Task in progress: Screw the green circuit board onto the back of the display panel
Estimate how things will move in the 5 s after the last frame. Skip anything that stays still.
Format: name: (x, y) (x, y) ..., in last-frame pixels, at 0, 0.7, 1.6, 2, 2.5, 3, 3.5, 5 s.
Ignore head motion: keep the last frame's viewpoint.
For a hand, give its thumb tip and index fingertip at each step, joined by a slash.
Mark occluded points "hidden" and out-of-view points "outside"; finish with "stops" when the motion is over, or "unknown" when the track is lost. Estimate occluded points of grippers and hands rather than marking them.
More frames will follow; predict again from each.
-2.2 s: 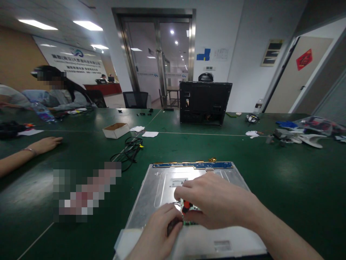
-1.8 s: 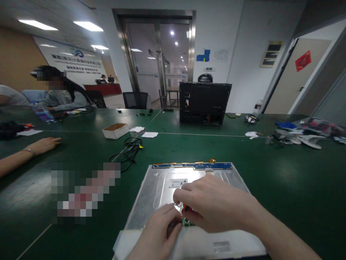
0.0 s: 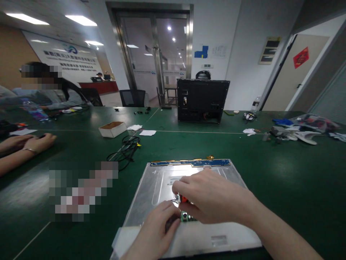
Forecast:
orange and black screwdriver: (184, 199) (185, 200) (184, 207) (186, 202) (184, 200) (183, 201) (183, 207) (184, 203)
right hand: (184, 205)/(182, 199) (184, 206)/(186, 201) (189, 219)/(185, 210) (183, 210)/(186, 200) (183, 205)/(183, 198) (185, 207)/(183, 199) (188, 214)/(183, 205) (188, 211)/(184, 201)

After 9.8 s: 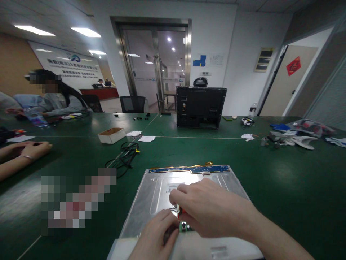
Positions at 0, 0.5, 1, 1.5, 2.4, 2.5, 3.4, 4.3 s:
right hand: (183, 216)/(180, 209) (185, 223)/(179, 213) (186, 221)/(180, 213) (179, 218)/(184, 214) (187, 224)/(181, 215) (186, 225)/(180, 214) (183, 214)/(182, 207) (189, 222)/(184, 215)

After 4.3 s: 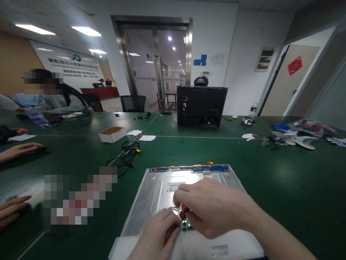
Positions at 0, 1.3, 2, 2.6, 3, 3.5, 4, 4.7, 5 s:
orange and black screwdriver: (184, 210) (182, 213) (184, 210) (178, 216) (180, 212) (182, 214) (182, 216) (181, 214) (183, 210)
right hand: (190, 221)/(184, 213) (188, 226)/(183, 214) (177, 217)/(185, 208) (179, 226)/(177, 214) (177, 215)/(180, 211) (172, 229)/(182, 215) (183, 224)/(180, 214) (183, 219)/(181, 212) (176, 223)/(182, 208)

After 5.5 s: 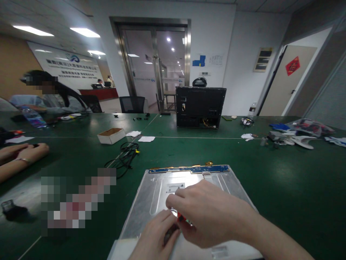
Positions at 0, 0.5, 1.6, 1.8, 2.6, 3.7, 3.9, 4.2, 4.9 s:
right hand: (182, 224)/(177, 215) (179, 222)/(180, 216) (174, 221)/(183, 213) (179, 220)/(179, 211) (181, 223)/(178, 216) (172, 221)/(183, 211) (180, 224)/(178, 215) (179, 232)/(181, 219) (175, 225)/(182, 214)

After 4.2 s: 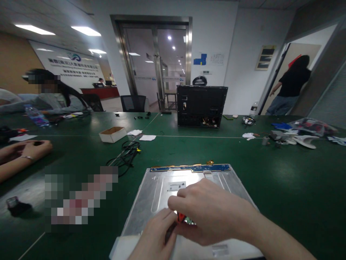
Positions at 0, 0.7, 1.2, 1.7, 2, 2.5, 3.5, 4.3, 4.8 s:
orange and black screwdriver: (181, 217) (183, 213) (182, 215) (182, 216) (183, 211) stops
right hand: (179, 229)/(181, 217) (176, 223)/(183, 212) (179, 225)/(180, 213) (183, 224)/(179, 214) (174, 226)/(181, 209) (175, 229)/(182, 212) (178, 221)/(184, 211) (179, 221)/(183, 209) (182, 219)/(181, 210)

